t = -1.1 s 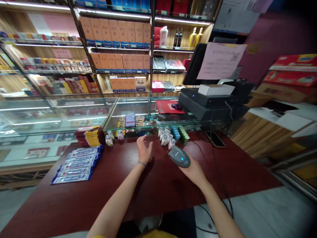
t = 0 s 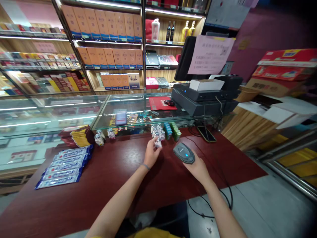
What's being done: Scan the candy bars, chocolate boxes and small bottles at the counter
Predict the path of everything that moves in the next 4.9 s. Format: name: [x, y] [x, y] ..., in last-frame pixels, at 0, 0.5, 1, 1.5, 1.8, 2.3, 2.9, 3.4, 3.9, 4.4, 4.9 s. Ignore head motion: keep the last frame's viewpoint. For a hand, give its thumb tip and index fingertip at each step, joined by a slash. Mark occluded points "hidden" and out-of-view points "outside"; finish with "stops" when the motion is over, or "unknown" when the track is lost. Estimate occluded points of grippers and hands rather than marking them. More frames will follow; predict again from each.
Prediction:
gray handheld barcode scanner: [184, 153] [155, 155] [139, 162] [142, 160] [145, 157] [148, 157] [148, 157] [150, 157] [167, 152] [180, 152] [174, 153]
small clear bottle with pink label: [158, 143] [123, 146] [118, 147] [108, 145] [111, 141] [112, 136] stops
small clear bottle with yellow label: [156, 138] [156, 138] [156, 138] [156, 138] [156, 138] [156, 138] [156, 138] [156, 138] [156, 138] [157, 138] [147, 142]
left hand: [160, 147]/[157, 138] [120, 147]/[120, 138] [114, 147]/[115, 138] [111, 147]/[106, 141] [113, 144]/[109, 137] [113, 140]/[110, 133] [113, 142]/[109, 133] [114, 142]/[110, 132] [134, 141]/[128, 133] [161, 143]/[157, 133] [148, 144]/[144, 135]
right hand: [183, 160]/[184, 154] [155, 161]/[156, 153] [143, 168]/[142, 160] [145, 165]/[144, 157] [147, 164]/[147, 156] [150, 163]/[150, 155] [150, 162]/[150, 155] [152, 163]/[151, 155] [167, 159]/[168, 152] [180, 159]/[180, 152] [174, 160]/[175, 153]

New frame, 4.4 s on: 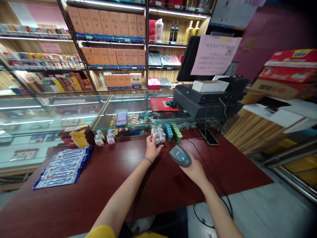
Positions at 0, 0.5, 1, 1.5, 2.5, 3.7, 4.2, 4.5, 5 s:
gray handheld barcode scanner: [180, 156] [174, 157] [138, 168] [136, 169] [142, 163] [149, 160] [172, 157] [184, 158] [185, 157]
small clear bottle with yellow label: [157, 139] [147, 144] [116, 154] [117, 154] [99, 145] [98, 146] stops
left hand: [162, 146]/[157, 134] [148, 146]/[145, 136] [113, 155]/[114, 143] [114, 155]/[115, 144] [101, 148]/[97, 144] [104, 146]/[95, 142] [149, 146]/[145, 136] [164, 146]/[161, 134] [164, 144]/[163, 137]
right hand: [180, 163]/[181, 156] [175, 164]/[176, 156] [144, 173]/[141, 162] [140, 174]/[138, 164] [144, 169]/[143, 160] [151, 166]/[151, 157] [173, 164]/[174, 155] [183, 165]/[185, 158] [185, 164]/[187, 157]

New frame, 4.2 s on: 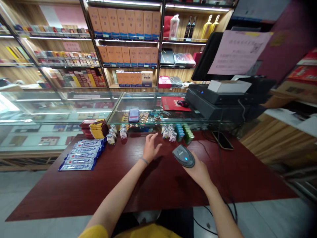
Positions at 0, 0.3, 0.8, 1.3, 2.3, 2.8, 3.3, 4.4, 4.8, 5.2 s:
gray handheld barcode scanner: [184, 157] [195, 159] [197, 158] [176, 153] [152, 160] [154, 159] [157, 159] [179, 152] [191, 153] [194, 153]
small clear bottle with pink label: [173, 137] [173, 137] [173, 139] [142, 145] [127, 144] [122, 140] stops
left hand: [160, 144]/[157, 134] [174, 145]/[172, 133] [175, 143]/[174, 136] [140, 145]/[138, 135] [125, 144]/[122, 136] [125, 143]/[121, 138] [126, 140]/[122, 135] [157, 143]/[157, 132] [172, 140]/[171, 129] [168, 138]/[168, 132]
right hand: [184, 163]/[186, 155] [195, 166]/[197, 158] [197, 165]/[199, 159] [175, 160]/[177, 151] [155, 166]/[153, 156] [157, 165]/[156, 156] [159, 164]/[158, 155] [179, 158]/[181, 151] [191, 159]/[193, 151] [193, 160]/[195, 154]

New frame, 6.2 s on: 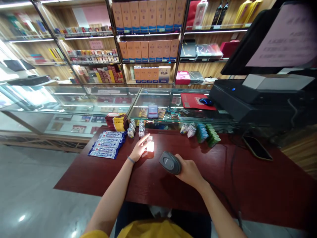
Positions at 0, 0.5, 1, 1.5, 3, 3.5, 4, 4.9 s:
gray handheld barcode scanner: [170, 163] [173, 160] [172, 157] [171, 156] [217, 158] [221, 160] [212, 158] [171, 163]
small clear bottle with yellow label: [150, 144] [146, 142] [129, 139] stops
small clear bottle with pink label: [191, 132] [191, 132] [191, 132] [191, 132] [191, 132] [193, 133] [177, 137] [147, 143]
left hand: [150, 143]/[149, 135] [148, 142]/[147, 134] [132, 141]/[128, 136] [132, 140]/[128, 136] [193, 145]/[194, 132] [195, 137]/[196, 131] [177, 136]/[174, 130] [146, 142]/[144, 134]
right hand: [176, 169]/[173, 161] [176, 166]/[175, 156] [175, 162]/[174, 154] [173, 161]/[172, 153] [217, 165]/[219, 157] [222, 166]/[224, 159] [212, 165]/[214, 156] [176, 169]/[173, 159]

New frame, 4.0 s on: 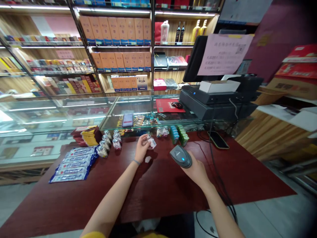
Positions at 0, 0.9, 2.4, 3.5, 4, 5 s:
gray handheld barcode scanner: [181, 157] [145, 170] [151, 164] [178, 153] [184, 153] [159, 166]
small clear bottle with pink label: [152, 142] [122, 154] [116, 148] stops
small clear bottle with yellow label: [159, 132] [159, 132] [159, 132] [159, 132] [159, 132] [139, 147]
left hand: [150, 141]/[148, 135] [119, 153]/[119, 145] [117, 152]/[114, 144] [160, 143]/[159, 133] [162, 135]/[162, 130] [137, 145]/[135, 139]
right hand: [182, 163]/[183, 154] [150, 175]/[146, 165] [154, 169]/[152, 159] [179, 159]/[180, 151] [186, 160]/[186, 152] [163, 172]/[162, 166]

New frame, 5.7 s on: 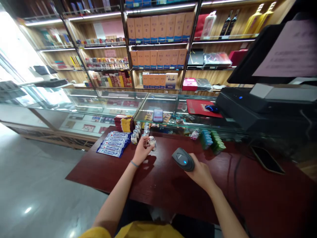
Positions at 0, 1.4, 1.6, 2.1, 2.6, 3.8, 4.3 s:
gray handheld barcode scanner: [183, 160] [179, 156] [187, 155] [213, 158] [227, 163] [180, 178] [183, 174]
small clear bottle with yellow label: [152, 142] [133, 146] stops
small clear bottle with pink label: [194, 135] [194, 135] [194, 135] [194, 135] [196, 135] [157, 151] [144, 146]
left hand: [154, 145]/[149, 140] [139, 146]/[133, 140] [154, 146]/[153, 140] [193, 140]/[193, 130] [197, 138]/[199, 131] [156, 149]/[155, 141] [146, 149]/[144, 143]
right hand: [185, 166]/[186, 159] [182, 162]/[183, 155] [190, 163]/[191, 155] [214, 166]/[217, 159] [228, 171]/[231, 163] [185, 185]/[183, 178] [186, 181]/[185, 172]

